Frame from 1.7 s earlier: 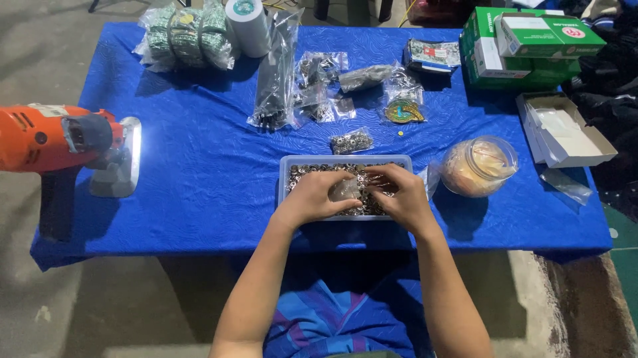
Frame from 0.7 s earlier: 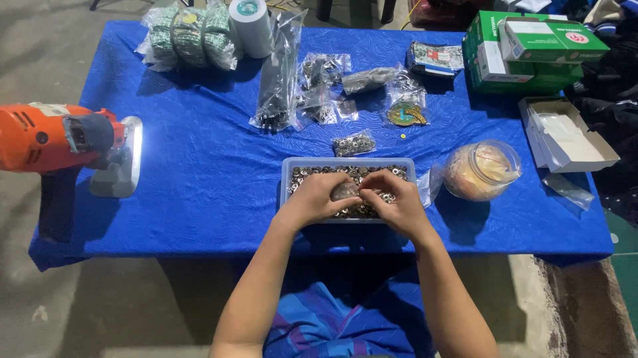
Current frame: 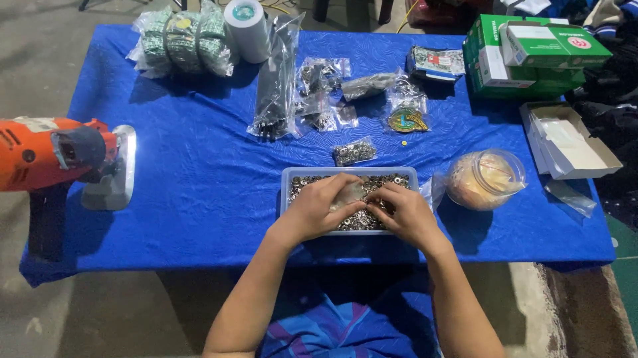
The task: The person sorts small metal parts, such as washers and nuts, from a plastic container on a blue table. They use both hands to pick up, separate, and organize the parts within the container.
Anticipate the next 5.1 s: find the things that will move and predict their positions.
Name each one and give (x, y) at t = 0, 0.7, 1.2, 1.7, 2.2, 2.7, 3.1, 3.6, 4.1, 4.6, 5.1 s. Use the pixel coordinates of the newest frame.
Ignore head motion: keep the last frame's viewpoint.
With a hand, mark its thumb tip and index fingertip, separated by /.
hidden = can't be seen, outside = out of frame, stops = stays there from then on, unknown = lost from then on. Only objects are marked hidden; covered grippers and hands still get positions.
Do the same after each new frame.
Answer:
small clear plastic bag: (349, 195) (350, 191) (347, 202) (347, 203) (347, 208) (348, 208) (348, 207) (348, 207) (346, 207) (349, 207) (361, 201)
left hand: (361, 205)/(358, 182) (355, 203)/(356, 187) (354, 218)/(351, 194) (354, 213)/(357, 194) (356, 220)/(359, 198) (357, 217)/(358, 198) (356, 219)/(358, 200) (356, 217)/(358, 200) (356, 215)/(358, 198) (358, 215)/(360, 198) (369, 214)/(370, 193)
right hand: (369, 208)/(367, 199) (376, 201)/(370, 194) (378, 198)/(370, 191) (374, 204)/(372, 199) (360, 204)/(357, 200) (368, 207)/(368, 193) (373, 202)/(366, 195) (376, 202)/(370, 195) (376, 203)/(372, 194) (378, 201)/(380, 189) (373, 198)/(383, 180)

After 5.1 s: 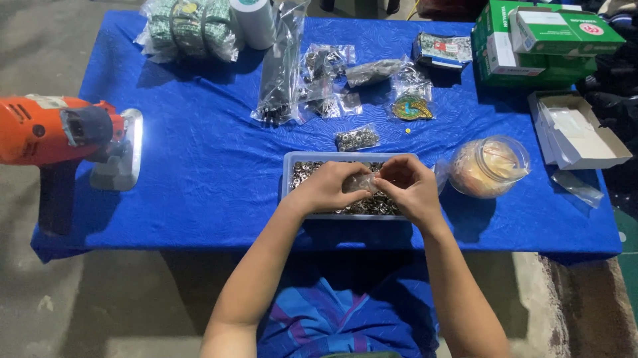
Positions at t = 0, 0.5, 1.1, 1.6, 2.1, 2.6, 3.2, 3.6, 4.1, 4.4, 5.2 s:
small clear plastic bag: (361, 184) (357, 181) (351, 165) (356, 183) (352, 186) (352, 186) (353, 170) (355, 178) (354, 182) (357, 180) (349, 177)
left hand: (369, 197)/(370, 176) (365, 191)/(368, 174) (361, 172)/(358, 156) (365, 197)/(363, 180) (364, 200)/(363, 181) (364, 200)/(363, 182) (364, 179)/(361, 169) (365, 190)/(363, 176) (363, 196)/(363, 178) (365, 193)/(364, 179) (352, 185)/(357, 170)
right hand: (373, 181)/(384, 164) (373, 174)/(378, 166) (369, 188)/(366, 185) (383, 178)/(377, 168) (365, 186)/(366, 179) (366, 189)/(370, 179) (365, 193)/(363, 182) (374, 182)/(370, 178) (375, 181)/(374, 176) (370, 182)/(371, 173) (379, 174)/(377, 169)

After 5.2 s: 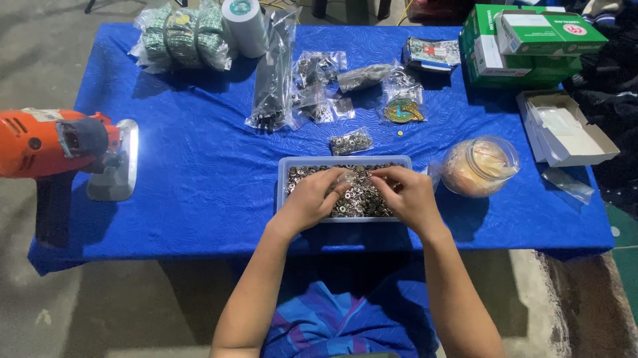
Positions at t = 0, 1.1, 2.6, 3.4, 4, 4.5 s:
small clear plastic bag: (342, 181) (339, 190) (281, 184) (348, 193) (343, 196) (340, 199)
left hand: (346, 189)/(350, 175) (351, 199)/(349, 185) (291, 169)/(294, 179) (364, 209)/(354, 192) (357, 213)/(349, 192) (348, 209)/(345, 194)
right hand: (372, 177)/(370, 173) (376, 186)/(373, 184) (402, 193)/(411, 166) (383, 182)/(382, 177) (360, 198)/(358, 192) (361, 200)/(358, 197)

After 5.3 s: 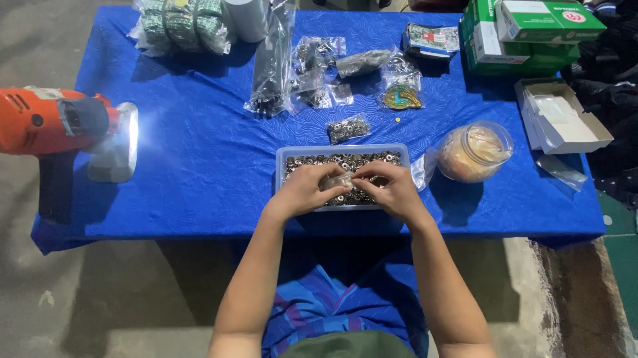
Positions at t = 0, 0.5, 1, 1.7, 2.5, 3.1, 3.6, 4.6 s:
left hand: (346, 192)/(346, 179) (347, 181)/(345, 170) (346, 187)/(344, 175) (345, 191)/(343, 176) (344, 180)/(341, 175) (343, 176)/(346, 174) (352, 183)/(352, 164) (350, 186)/(350, 170)
right hand: (353, 181)/(350, 174) (363, 168)/(366, 163) (357, 181)/(355, 177) (360, 176)/(358, 172) (369, 174)/(361, 166) (368, 178)/(365, 167) (371, 171)/(367, 165) (374, 171)/(371, 167)

